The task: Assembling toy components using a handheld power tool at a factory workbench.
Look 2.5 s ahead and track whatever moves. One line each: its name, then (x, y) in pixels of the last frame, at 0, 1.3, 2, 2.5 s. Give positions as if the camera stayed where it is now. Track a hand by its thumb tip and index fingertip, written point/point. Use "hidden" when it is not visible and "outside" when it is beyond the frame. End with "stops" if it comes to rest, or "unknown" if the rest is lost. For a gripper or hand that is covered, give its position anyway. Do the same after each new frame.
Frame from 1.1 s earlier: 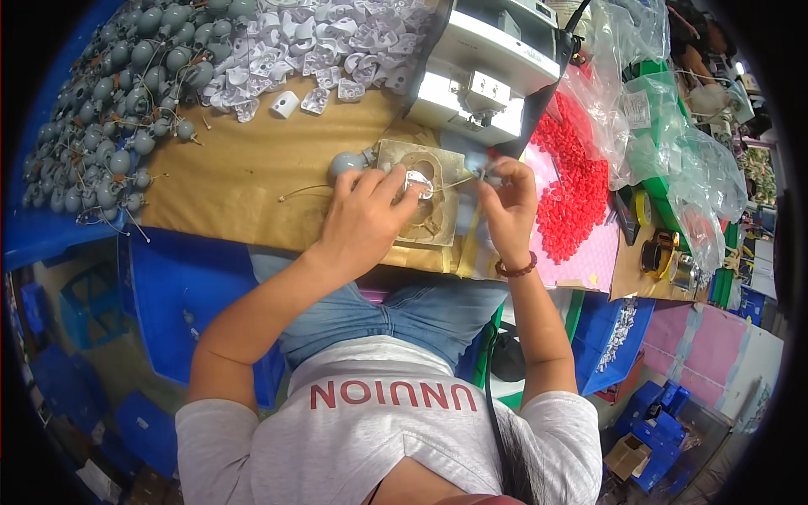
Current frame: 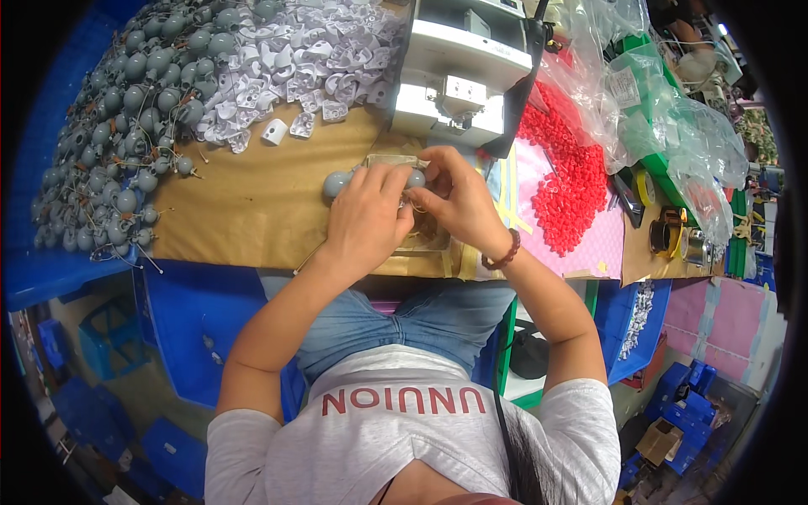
black electric screwdriver: (520, 88) (595, 31) (516, 91) (519, 142)
right hand: (412, 198)/(423, 162) (516, 24)/(545, 13) (428, 128)/(447, 97) (416, 171)/(445, 112)

